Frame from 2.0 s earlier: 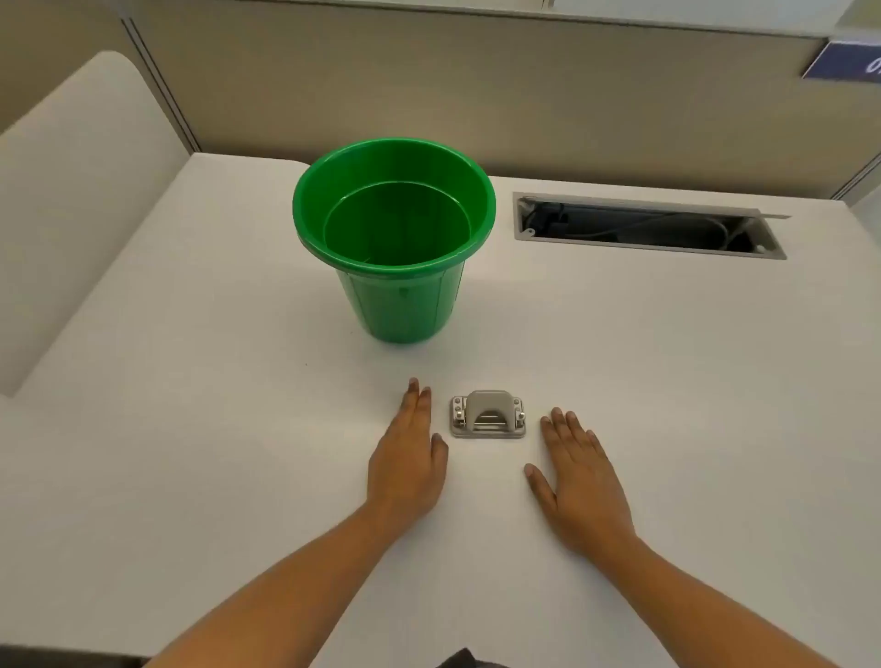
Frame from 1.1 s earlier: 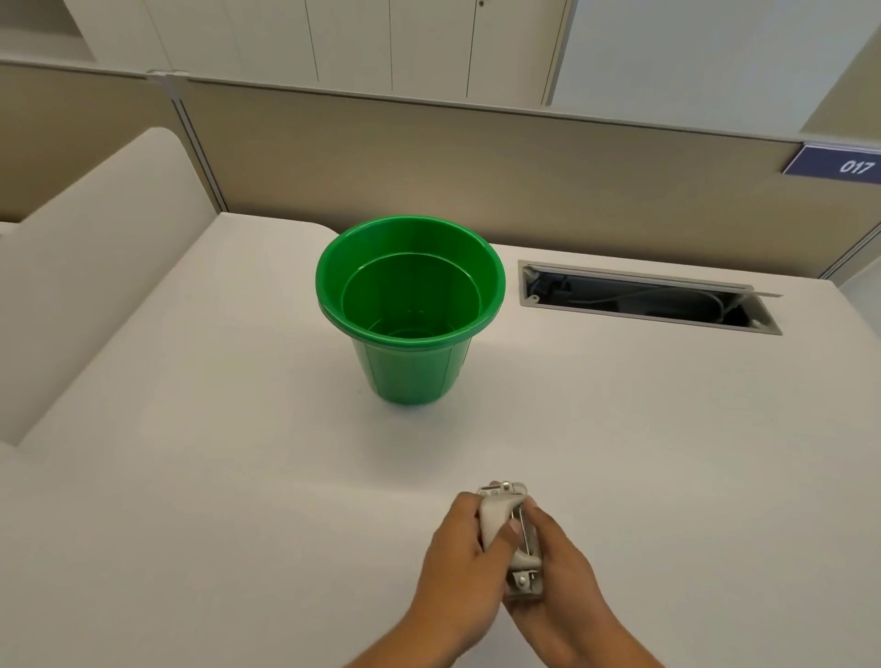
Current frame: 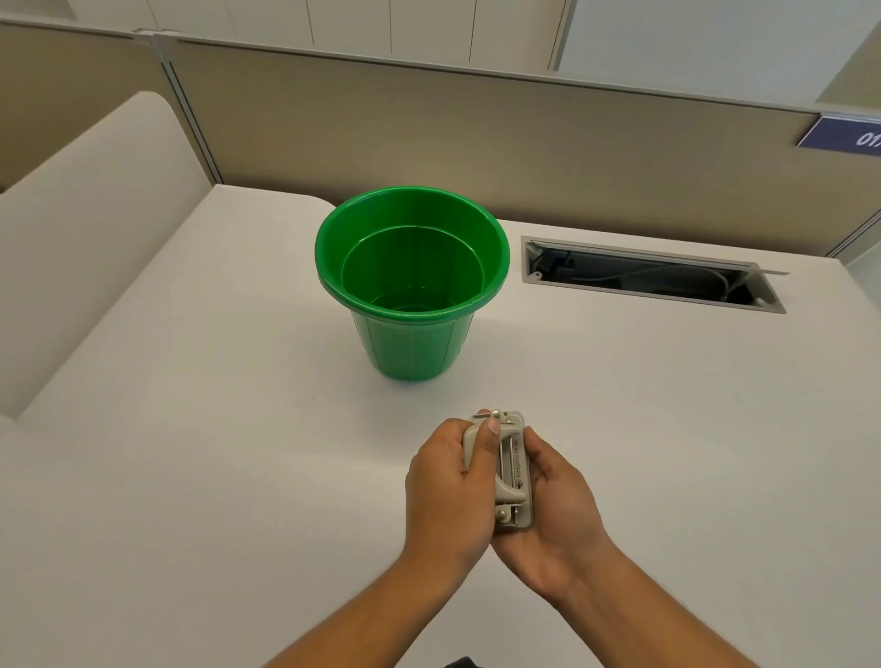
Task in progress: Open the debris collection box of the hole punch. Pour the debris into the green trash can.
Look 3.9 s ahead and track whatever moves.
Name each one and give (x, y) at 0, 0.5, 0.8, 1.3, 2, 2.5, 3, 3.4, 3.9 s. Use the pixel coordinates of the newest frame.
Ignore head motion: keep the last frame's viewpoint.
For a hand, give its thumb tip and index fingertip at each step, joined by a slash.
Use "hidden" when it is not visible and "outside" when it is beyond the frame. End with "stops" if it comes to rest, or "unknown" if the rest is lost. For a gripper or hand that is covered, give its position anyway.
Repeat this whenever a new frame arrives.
gray metal hole punch: (502, 467) (506, 457) (502, 457) (483, 435) (499, 445) (448, 449) (408, 454) (393, 452) (366, 296)
clear plastic collection tray: hidden hidden hidden hidden hidden (504, 465) (491, 473) (487, 472) (498, 239)
white paper punch debris: hidden hidden hidden hidden hidden (501, 459) (484, 468) (481, 467) (495, 241)
left hand: (489, 413)/(498, 443) (499, 405)/(506, 433) (497, 404)/(503, 427) (470, 379)/(479, 407) (481, 386)/(495, 413) (422, 401)/(466, 393) (375, 413)/(427, 409) (364, 416)/(414, 411) (337, 272)/(379, 263)
right hand: (514, 428)/(477, 419) (522, 415)/(484, 412) (524, 406)/(482, 410) (505, 445)/(457, 416) (523, 400)/(466, 404) (527, 415)/(464, 410) (513, 424)/(454, 415) (509, 429)/(447, 416) (523, 201)/(464, 198)

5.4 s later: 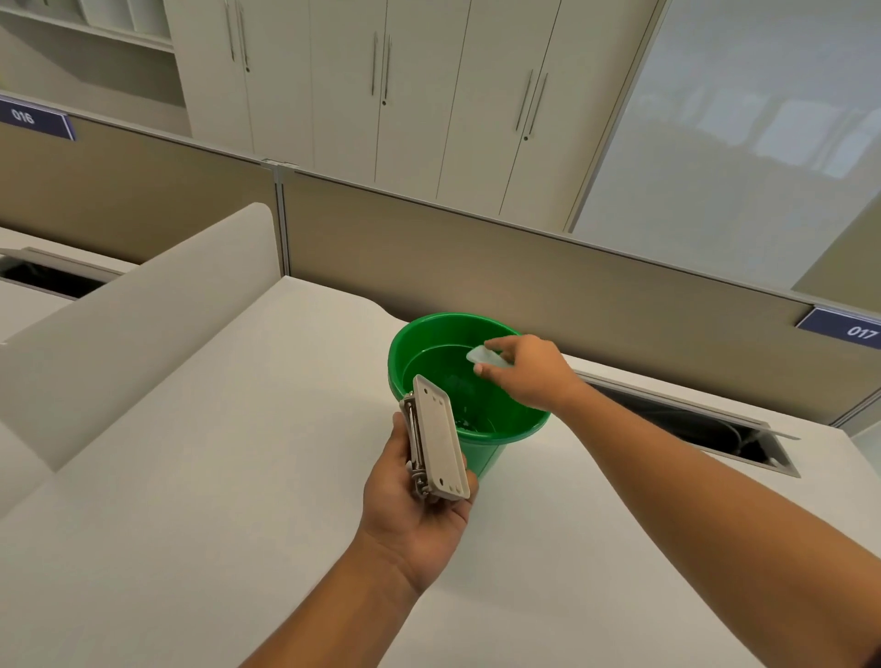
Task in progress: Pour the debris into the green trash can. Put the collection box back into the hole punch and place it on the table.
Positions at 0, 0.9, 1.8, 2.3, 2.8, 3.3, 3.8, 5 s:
gray metal hole punch: (435, 439) (474, 551) (527, 617) (530, 621) (523, 630) (522, 638) (516, 655) (531, 620)
clear plastic collection tray: (489, 358) (540, 568) (560, 628) hidden hidden hidden hidden hidden
left hand: (409, 408)/(450, 404) (439, 499)/(486, 507) (494, 544)/(532, 566) (501, 552)/(524, 588) (515, 605)/(529, 595) (511, 604)/(522, 617) (518, 612)/(522, 617) (494, 571)/(497, 599)
right hand: (475, 362)/(488, 340) (567, 531)/(518, 513) (562, 584)/(511, 568) (544, 587)/(505, 587) (541, 597)/(518, 598) (545, 618)/(522, 610) (565, 616)/(546, 625) (567, 607)/(552, 607)

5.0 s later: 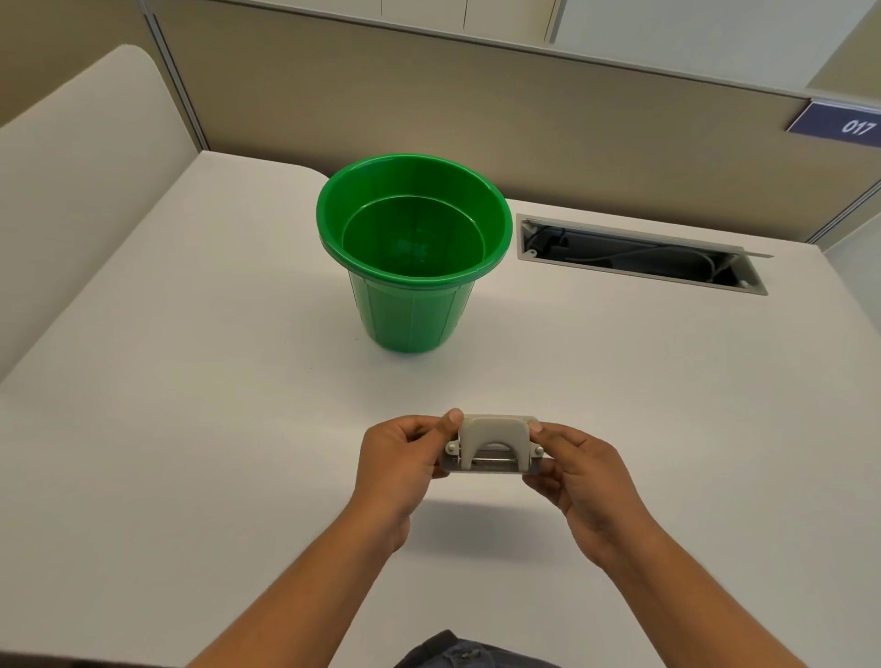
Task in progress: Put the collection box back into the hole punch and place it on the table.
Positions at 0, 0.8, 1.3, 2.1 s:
left hand: (455, 407)/(461, 431) (481, 431)/(460, 446) (481, 425)/(459, 438) (441, 419)/(438, 425)
right hand: (528, 428)/(514, 430) (506, 452)/(513, 437) (506, 449)/(522, 429) (536, 429)/(533, 424)

